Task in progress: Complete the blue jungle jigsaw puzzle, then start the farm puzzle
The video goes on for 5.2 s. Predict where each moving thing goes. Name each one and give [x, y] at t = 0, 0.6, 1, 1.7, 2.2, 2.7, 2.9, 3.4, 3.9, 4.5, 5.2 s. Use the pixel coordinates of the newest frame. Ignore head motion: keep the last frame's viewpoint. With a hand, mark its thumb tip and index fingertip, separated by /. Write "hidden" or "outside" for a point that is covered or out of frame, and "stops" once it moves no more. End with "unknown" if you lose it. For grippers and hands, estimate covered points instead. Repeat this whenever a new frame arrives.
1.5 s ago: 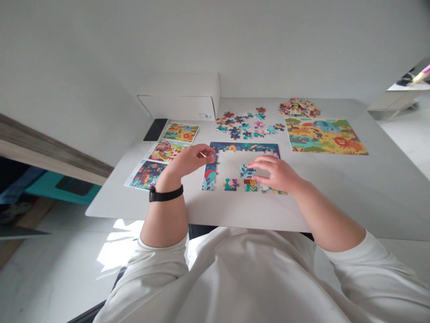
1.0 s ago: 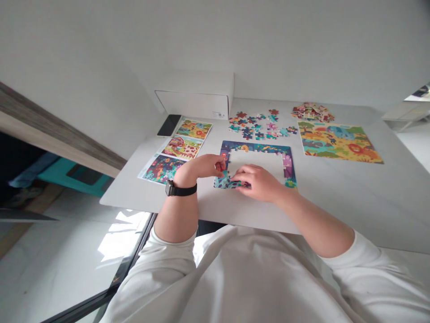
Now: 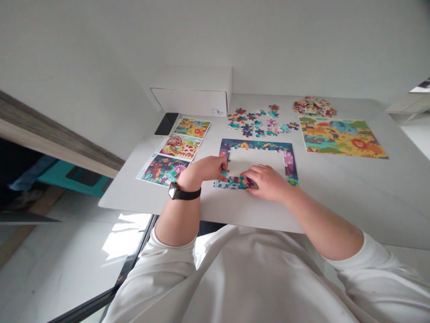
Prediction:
teal and purple edge puzzle piece: [245, 182] [251, 181] [252, 179] [256, 165] [255, 166] [256, 167] [259, 167] [274, 183] [270, 184] [267, 185] [265, 185]
left hand: [225, 181]/[224, 171] [225, 181]/[224, 171] [226, 181]/[224, 171] [254, 167]/[250, 163] [252, 168]/[248, 162] [255, 170]/[249, 165] [257, 167]/[252, 165] [261, 189]/[261, 180] [254, 188]/[258, 177] [252, 187]/[253, 180] [255, 189]/[263, 186]
right hand: [248, 188]/[241, 179] [254, 187]/[247, 177] [257, 184]/[247, 174] [261, 172]/[252, 154] [274, 156]/[264, 154] [264, 173]/[257, 167] [267, 172]/[261, 168] [280, 184]/[273, 180] [275, 188]/[269, 185] [271, 190]/[266, 187] [282, 186]/[274, 182]

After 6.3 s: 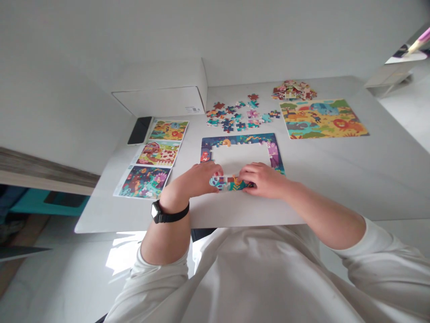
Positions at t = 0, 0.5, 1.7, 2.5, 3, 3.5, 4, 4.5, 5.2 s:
left hand: [216, 190]/[220, 178] [217, 190]/[221, 179] [223, 185]/[224, 179] [241, 180]/[236, 179] [234, 178]/[236, 179] [231, 163]/[234, 166] [196, 112]/[198, 108] [216, 120]/[217, 109] [225, 135]/[226, 129]
right hand: [244, 189]/[239, 184] [241, 188]/[235, 184] [242, 185]/[236, 179] [261, 173]/[257, 174] [260, 177]/[256, 175] [259, 174]/[254, 172] [278, 138]/[272, 135] [269, 114]/[265, 107] [255, 128]/[254, 125]

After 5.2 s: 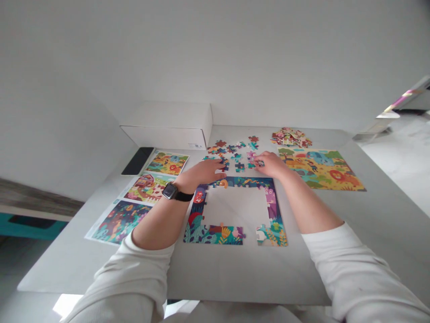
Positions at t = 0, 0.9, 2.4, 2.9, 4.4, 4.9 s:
purple, teal and white edge puzzle piece: hidden hidden hidden hidden [258, 144] [248, 145]
left hand: [224, 174]/[226, 167] [216, 170]/[217, 167] [200, 165]/[208, 157] [198, 165]/[206, 156] [198, 165]/[207, 158] [200, 161]/[207, 158]
right hand: [255, 168]/[254, 165] [256, 168]/[253, 163] [228, 154]/[223, 150] [235, 151]/[233, 148] [264, 146]/[258, 145] [249, 148]/[248, 143]

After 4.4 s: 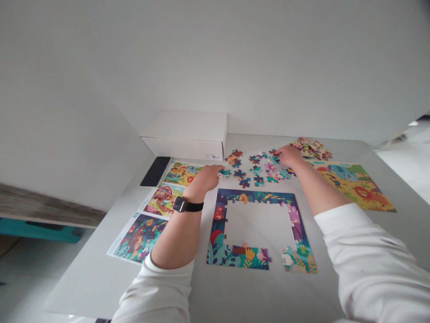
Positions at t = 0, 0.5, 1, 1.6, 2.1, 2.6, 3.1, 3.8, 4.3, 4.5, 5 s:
purple, teal and white edge puzzle piece: [275, 154] [264, 155] [276, 169] [281, 230] [276, 242] [273, 248] stops
left hand: [215, 176]/[223, 168] [218, 173]/[224, 169] [247, 171]/[248, 170] [277, 230]/[274, 227] [273, 241]/[274, 239] [263, 242]/[266, 236] [265, 245]/[265, 238] [267, 247]/[265, 238] [267, 247]/[265, 238] [264, 263]/[267, 244] [265, 262]/[266, 247]
right hand: [281, 157]/[274, 155] [266, 158]/[264, 153] [278, 176]/[274, 163] [292, 245]/[288, 223] [285, 257]/[279, 252] [283, 262]/[278, 257] [280, 261]/[275, 256] [281, 260]/[276, 257] [282, 258]/[277, 256] [281, 259]/[277, 256] [281, 260]/[274, 256]

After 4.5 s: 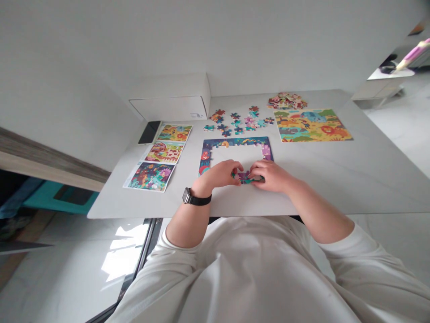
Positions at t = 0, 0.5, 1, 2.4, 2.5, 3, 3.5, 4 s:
left hand: [239, 184]/[242, 173] [240, 184]/[241, 175] [242, 183]/[243, 175] [245, 177]/[242, 172] [245, 177]/[242, 172] [244, 175]/[241, 172] [231, 153]/[234, 150] [202, 125]/[206, 127]
right hand: [253, 182]/[249, 180] [253, 182]/[247, 180] [252, 182]/[246, 180] [264, 171]/[264, 172] [264, 173]/[263, 173] [263, 170]/[262, 173] [276, 155]/[268, 150] [275, 150]/[269, 145]

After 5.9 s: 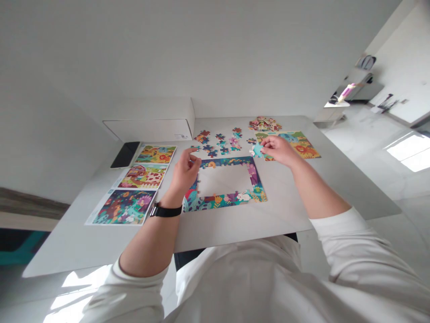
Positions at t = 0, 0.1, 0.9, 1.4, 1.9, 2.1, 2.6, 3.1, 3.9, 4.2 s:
light turquoise and white puzzle piece: [256, 150] [258, 154] [250, 167] [237, 183] [236, 185] stops
right hand: [260, 151]/[261, 147] [260, 155]/[262, 151] [253, 167]/[255, 164] [240, 182]/[240, 180] [238, 185]/[238, 183] [239, 185]/[238, 183] [241, 186]/[238, 185] [241, 188]/[237, 188] stops

